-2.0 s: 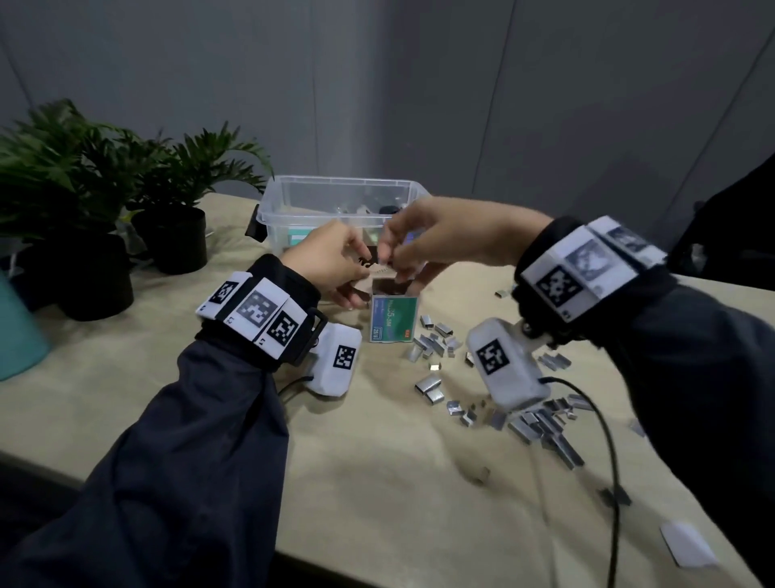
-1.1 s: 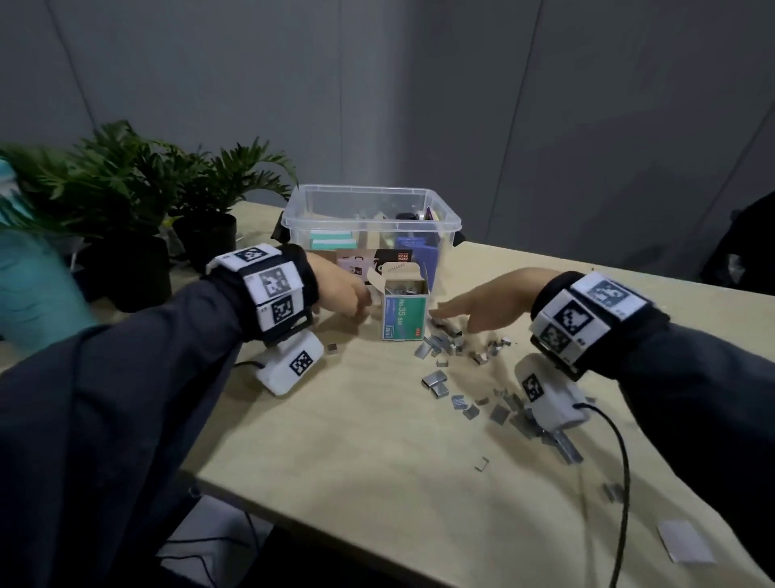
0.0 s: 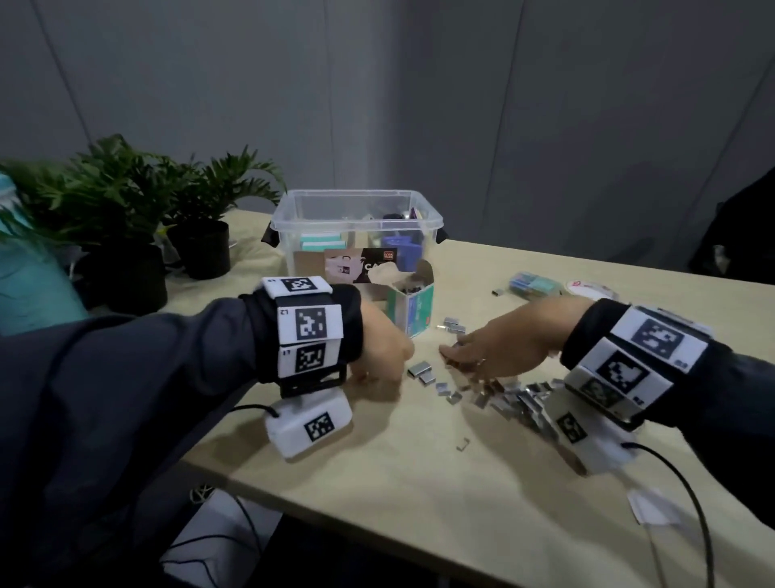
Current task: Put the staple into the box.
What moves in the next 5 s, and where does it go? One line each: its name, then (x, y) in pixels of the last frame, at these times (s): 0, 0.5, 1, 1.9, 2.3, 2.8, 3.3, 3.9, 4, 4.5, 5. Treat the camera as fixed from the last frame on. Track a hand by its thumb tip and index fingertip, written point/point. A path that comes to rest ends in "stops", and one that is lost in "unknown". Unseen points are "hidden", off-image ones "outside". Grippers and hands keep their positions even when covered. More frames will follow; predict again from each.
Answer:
pile of loose staple strips: (490, 388) (510, 382) (507, 391) (489, 393) stops
left hand: (373, 379)/(372, 385) (472, 412)/(436, 375) (483, 385)/(482, 365) (430, 365)/(435, 350) (393, 263)/(393, 253) (410, 279)/(430, 261) (398, 265)/(409, 269) (410, 288)/(414, 297) (411, 296)/(415, 295) (422, 289)/(404, 276) (407, 283)/(407, 256)
right hand: (473, 371)/(446, 354) (588, 403)/(561, 339) (506, 374)/(488, 348) (422, 269)/(413, 268) (422, 276)/(415, 271) (453, 272)/(445, 277) (443, 265)/(410, 271) (474, 351)/(489, 341) (477, 347)/(483, 342) (449, 335)/(462, 330) (456, 268)/(458, 267)

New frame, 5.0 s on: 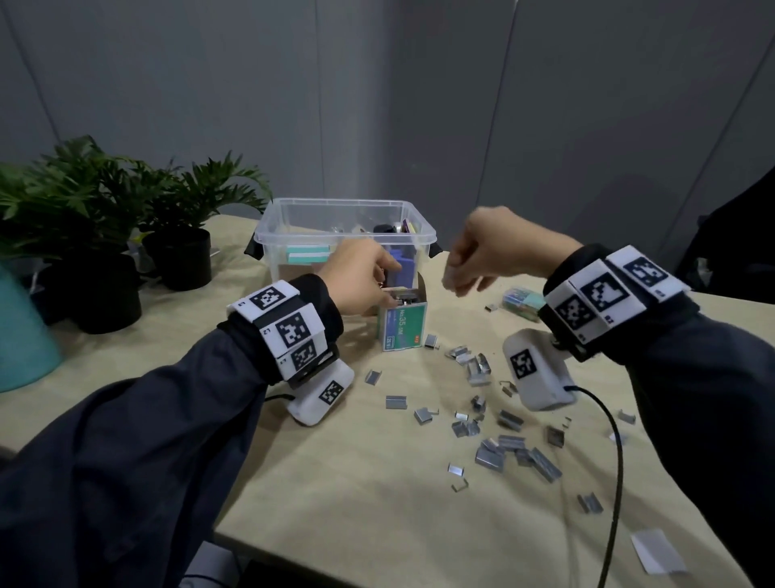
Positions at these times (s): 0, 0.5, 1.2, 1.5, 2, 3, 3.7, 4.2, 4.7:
left hand: (398, 301)/(399, 272) (388, 308)/(381, 293) (386, 298)/(371, 305) (395, 286)/(386, 311) (410, 303)/(392, 311) (410, 303)/(400, 296) (401, 311)/(398, 301) (408, 310)/(400, 306) (420, 306)/(403, 319)
right hand: (450, 287)/(452, 285) (393, 273)/(397, 279) (446, 271)/(440, 288) (414, 279)/(418, 312) (402, 290)/(412, 320) (426, 297)/(420, 272) (424, 304)/(408, 287) (425, 300)/(405, 291) (423, 307)/(412, 300)

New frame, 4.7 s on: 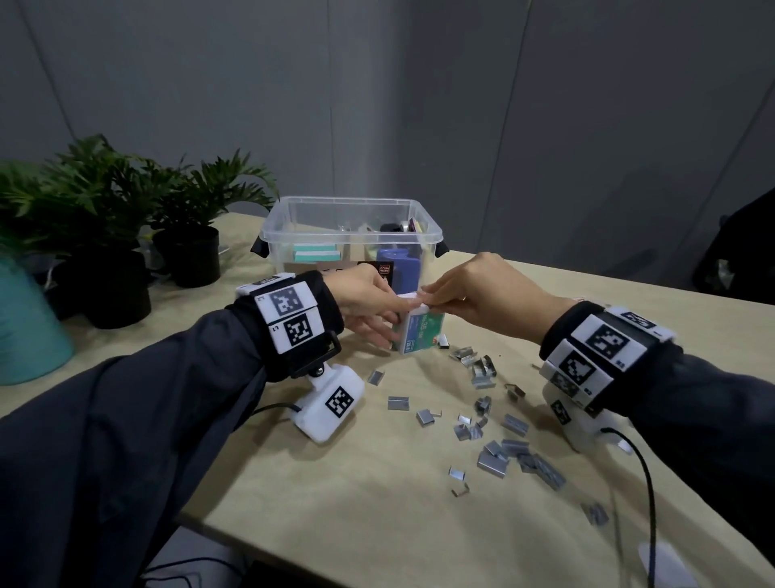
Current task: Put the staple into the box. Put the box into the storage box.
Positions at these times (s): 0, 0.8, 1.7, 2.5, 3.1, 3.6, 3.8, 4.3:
small green and blue staple box: (419, 326) (427, 321) (322, 210) (314, 237) stops
small clear case of colored clips: hidden hidden hidden hidden hidden (536, 299) (550, 306) (564, 252)
roll of tape: hidden hidden hidden hidden (593, 314) (593, 314) (589, 313) (611, 273)
left hand: (424, 306)/(407, 319) (430, 318)/(407, 308) (269, 209)/(265, 219) (271, 213)/(256, 196) (285, 202)/(287, 178) (527, 262)/(543, 253) (523, 327)/(528, 306) (576, 262)/(554, 235)
right hand: (426, 307)/(416, 300) (455, 324)/(431, 308) (331, 204)/(302, 190) (320, 231)/(301, 210) (444, 184)/(448, 183) (601, 272)/(602, 268) (587, 323)/(596, 316) (602, 264)/(619, 273)

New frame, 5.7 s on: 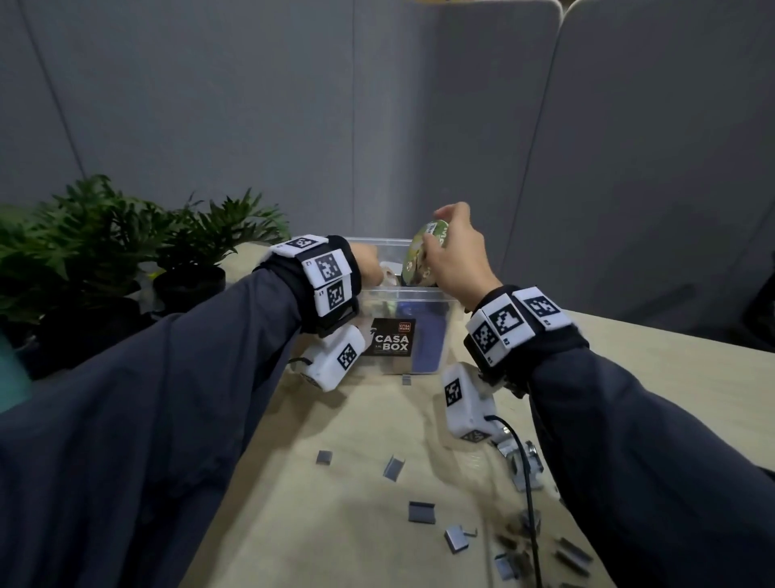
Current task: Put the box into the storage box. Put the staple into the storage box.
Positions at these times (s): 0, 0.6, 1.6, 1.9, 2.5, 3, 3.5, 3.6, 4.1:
pile of loose staple strips: (515, 515) (515, 515) (515, 515) (515, 515) (515, 515) (544, 541) (547, 542) (543, 550) (543, 551)
left hand: (376, 271)/(367, 266) (340, 260)/(353, 263) (331, 246)/(337, 232) (352, 224)/(364, 233) (350, 536)/(329, 509) outside/(442, 552) outside/(506, 492) (606, 561)/(493, 483) (374, 323)/(391, 295)
right hand: (433, 231)/(440, 214) (377, 251)/(374, 262) (349, 278)/(366, 281) (424, 239)/(415, 246) (648, 542)/(687, 473) outside outside/(630, 463) (594, 561)/(609, 439) (563, 437)/(581, 409)

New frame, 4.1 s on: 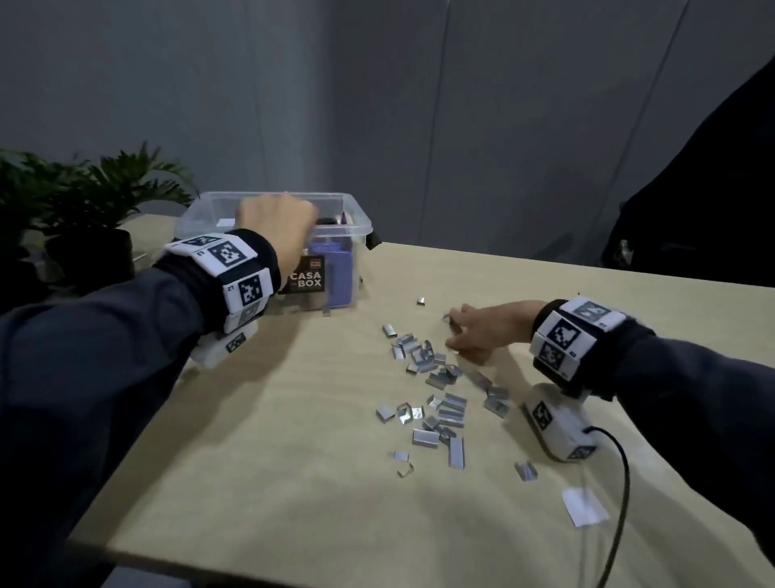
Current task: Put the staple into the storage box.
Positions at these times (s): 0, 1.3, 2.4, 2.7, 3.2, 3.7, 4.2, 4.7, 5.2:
bunch of staple strips: hidden hidden (439, 362) (441, 351) (428, 300) (237, 195) hidden hidden hidden
left hand: (289, 260)/(303, 236) (289, 200)/(297, 198) (428, 400)/(422, 379) (435, 381)/(431, 368) (414, 309)/(414, 302) (236, 194)/(237, 185) (221, 232)/(229, 228) (327, 196)/(339, 211) (432, 343)/(386, 349)
right hand: (452, 336)/(467, 318) (342, 340)/(327, 329) (441, 383)/(442, 352) (432, 376)/(434, 377) (410, 295)/(413, 306) (244, 193)/(244, 199) (235, 230)/(239, 244) (372, 219)/(382, 227) (560, 485)/(514, 409)

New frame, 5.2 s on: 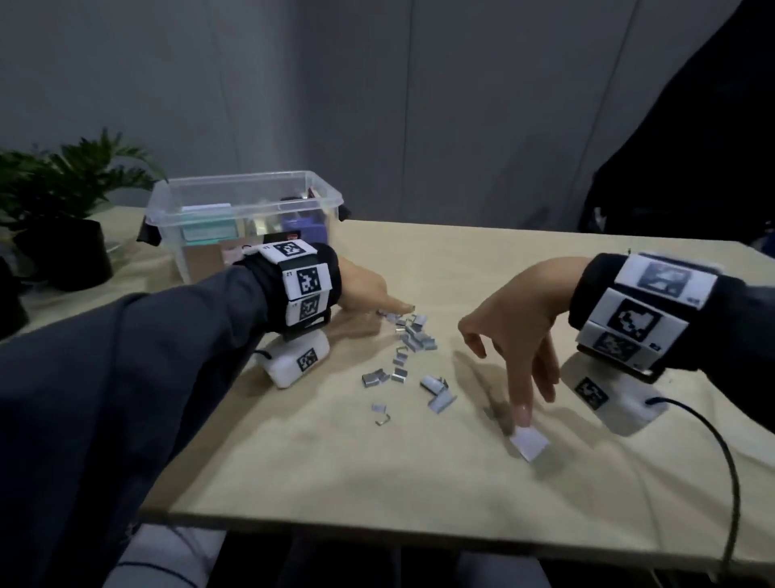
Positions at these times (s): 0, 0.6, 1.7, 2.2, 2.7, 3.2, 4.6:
pile of loose staple strips: (412, 354) (409, 352) (415, 371) (415, 371) (415, 371) (415, 371) (406, 376)
bunch of staple strips: hidden hidden (388, 312) (298, 170) hidden hidden hidden
left hand: (406, 308)/(364, 318) (366, 424)/(349, 351) (396, 340)/(387, 330) (311, 205)/(305, 198) (193, 204)/(191, 206) (245, 219)/(247, 210) (364, 373)/(370, 351)
right hand: (521, 419)/(482, 360) (442, 378)/(418, 308) (392, 323)/(391, 330) (307, 183)/(310, 192) (200, 195)/(205, 204) (349, 233)/(344, 248) (439, 383)/(407, 341)

